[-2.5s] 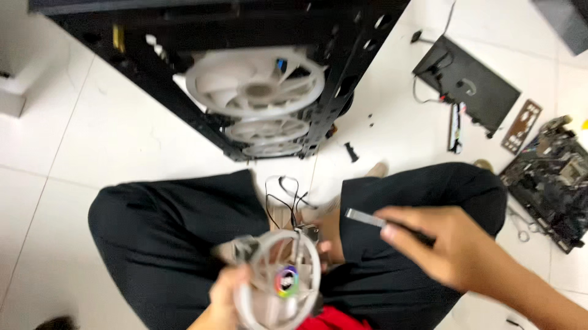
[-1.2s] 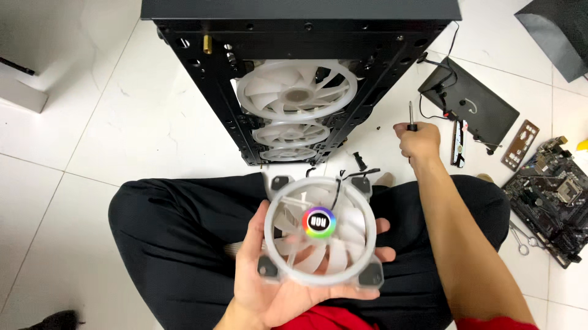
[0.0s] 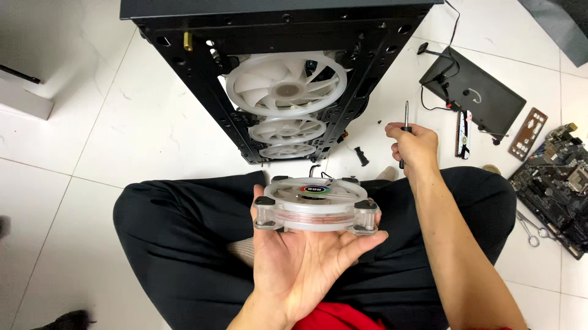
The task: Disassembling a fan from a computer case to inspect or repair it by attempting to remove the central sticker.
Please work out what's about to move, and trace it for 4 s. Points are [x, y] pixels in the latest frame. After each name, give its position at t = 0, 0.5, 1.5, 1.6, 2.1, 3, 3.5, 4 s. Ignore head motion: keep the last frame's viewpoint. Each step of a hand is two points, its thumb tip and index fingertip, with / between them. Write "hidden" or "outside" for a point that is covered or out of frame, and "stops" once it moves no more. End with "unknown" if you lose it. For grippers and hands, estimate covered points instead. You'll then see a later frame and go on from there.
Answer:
white RGB case fan with cable: [315, 204] [317, 206] [318, 251] [322, 251] [311, 234] [323, 214] [331, 226] [335, 233]
black-handled screwdriver: [405, 133] [404, 133] [408, 137] [418, 147] [365, 224] [357, 236] [373, 256] [388, 259]
left hand: [253, 189]/[346, 180] [254, 190]/[348, 182] [266, 220]/[343, 196] [275, 220]/[346, 199] [319, 228]/[319, 183] [323, 240]/[317, 198] [323, 265]/[319, 215] [333, 271]/[332, 231]
right hand: [387, 130]/[391, 129] [386, 133]/[389, 130] [387, 131]/[390, 130] [391, 145]/[394, 142] [334, 217]/[335, 212] [329, 235]/[332, 231] [334, 258]/[338, 251] [344, 260]/[352, 258]

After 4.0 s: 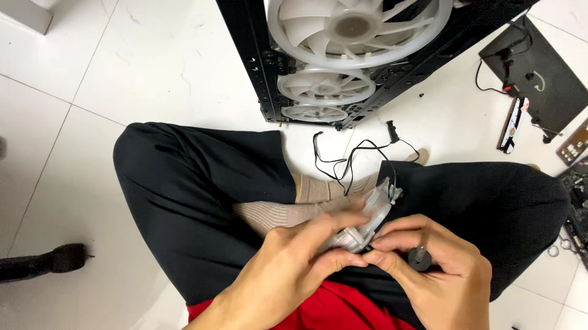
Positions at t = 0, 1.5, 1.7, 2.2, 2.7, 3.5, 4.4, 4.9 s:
white RGB case fan with cable: [365, 220] [377, 199] [378, 200] [379, 199] [383, 195] [387, 200] [382, 200] [389, 202]
black-handled screwdriver: [419, 258] [442, 226] [448, 251] [437, 242] [441, 246] [449, 240] [441, 238] [441, 239]
left hand: [356, 262]/[362, 216] [387, 211]/[374, 203] [382, 206]/[370, 202] [382, 209]/[372, 202] [387, 207]/[376, 200] [398, 213]/[391, 194] [393, 207]/[387, 186] [399, 211]/[392, 171]
right hand: [366, 249]/[375, 248] [433, 241]/[431, 196] [438, 255]/[445, 225] [436, 250]/[419, 226] [450, 231]/[399, 244] [444, 259]/[440, 227] [432, 253]/[444, 218] [441, 243]/[422, 231]

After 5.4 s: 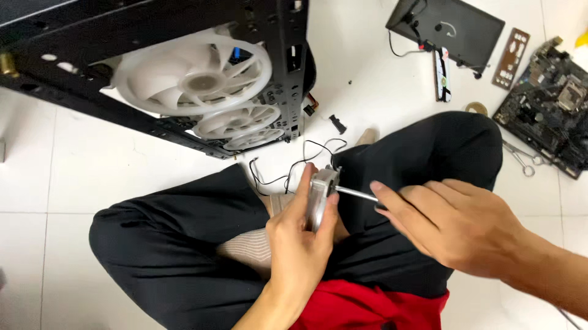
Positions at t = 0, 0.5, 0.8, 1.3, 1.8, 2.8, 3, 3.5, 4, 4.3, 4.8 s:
white RGB case fan with cable: [320, 197] [329, 201] [324, 200] [326, 195] [322, 195] [337, 202] [335, 199] [336, 196] [311, 205] [288, 211] [268, 191]
black-handled screwdriver: [386, 202] [393, 211] [388, 204] [389, 196] [385, 194] [405, 222] [408, 206] [398, 200] [423, 121] [366, 64] [351, 68]
left hand: [333, 199]/[310, 165] [339, 206]/[318, 173] [333, 202]/[315, 171] [335, 198]/[315, 167] [332, 196]/[312, 165] [346, 212]/[327, 177] [346, 207]/[328, 171] [346, 201]/[328, 169] [326, 205]/[296, 213] [269, 198]/[301, 199] [229, 198]/[281, 172]
right hand: [379, 213]/[376, 185] [389, 202]/[374, 225] [382, 215]/[376, 198] [386, 208]/[375, 197] [376, 207]/[373, 176] [403, 204]/[382, 229] [402, 220]/[392, 194] [394, 199]/[385, 212] [406, 131]/[410, 149] [349, 80]/[364, 82] [339, 82]/[352, 76]

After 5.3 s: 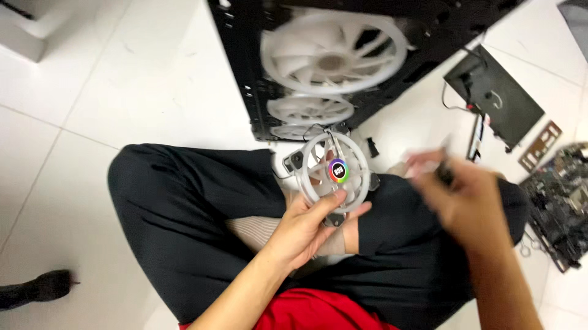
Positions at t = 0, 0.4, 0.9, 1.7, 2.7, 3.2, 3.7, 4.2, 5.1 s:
white RGB case fan with cable: [334, 172] [354, 183] [353, 188] [356, 190] [370, 189] [382, 188] stops
black-handled screwdriver: [445, 170] [405, 244] [394, 246] [395, 243] [393, 256] [411, 253] [410, 252] [405, 257] [433, 262]
left hand: [344, 194]/[350, 172] [366, 201]/[369, 187] [365, 202]/[367, 187] [369, 203]/[370, 187] [380, 201]/[385, 192] [385, 198]/[388, 185] [384, 213]/[387, 189] [378, 242]/[388, 196] [379, 244]/[384, 186]
right hand: [413, 169]/[407, 163] [373, 239]/[372, 236] [374, 244]/[370, 224] [375, 245]/[374, 235] [402, 252]/[389, 250] [392, 233]/[397, 244] [385, 251]/[389, 235] [395, 247]/[386, 232] [438, 277]/[426, 252]

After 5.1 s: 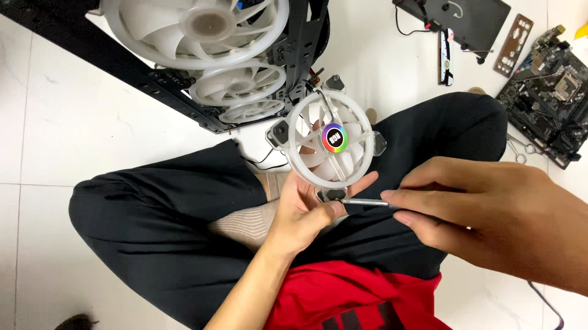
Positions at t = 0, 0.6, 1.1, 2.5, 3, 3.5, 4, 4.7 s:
white RGB case fan with cable: [331, 139] [332, 143] [337, 151] [341, 152] [338, 148] [348, 149] [335, 149] [343, 150]
black-handled screwdriver: [400, 204] [391, 209] [398, 217] [397, 219] [388, 213] [390, 227] [382, 212] [387, 213]
left hand: [345, 202]/[336, 140] [328, 168]/[326, 134] [321, 174]/[332, 149] [322, 171]/[324, 141] [341, 171]/[348, 165] [351, 177]/[352, 161] [313, 174]/[341, 154] [339, 180]/[343, 155]
right hand: [408, 218]/[390, 196] [402, 225]/[394, 209] [395, 200]/[397, 239] [386, 209]/[387, 232] [394, 227]/[376, 202] [386, 212]/[374, 227] [384, 226]/[372, 198] [377, 202]/[389, 218]

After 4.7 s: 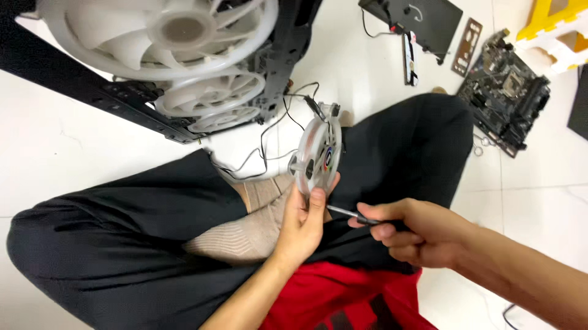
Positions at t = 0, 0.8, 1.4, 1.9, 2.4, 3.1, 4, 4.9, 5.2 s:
white RGB case fan with cable: [319, 158] [311, 158] [314, 161] [306, 155] [319, 160] [317, 158] [327, 152] [345, 188] [346, 186]
black-handled screwdriver: [367, 219] [358, 216] [362, 218] [355, 214] [364, 222] [362, 224] [367, 224] [384, 250] [382, 253]
left hand: [317, 189]/[319, 163] [304, 186]/[301, 157] [313, 189]/[314, 163] [298, 178]/[294, 152] [317, 192]/[316, 163] [313, 191]/[318, 167] [328, 191]/[326, 161] [338, 236]/[328, 168] [342, 208]/[334, 165]
right hand: [357, 209]/[369, 224] [353, 222]/[349, 207] [358, 228]/[353, 211] [348, 218]/[343, 199] [354, 211]/[359, 231] [342, 232]/[357, 219] [362, 206]/[351, 225] [378, 235]/[362, 267] [381, 240]/[357, 258]

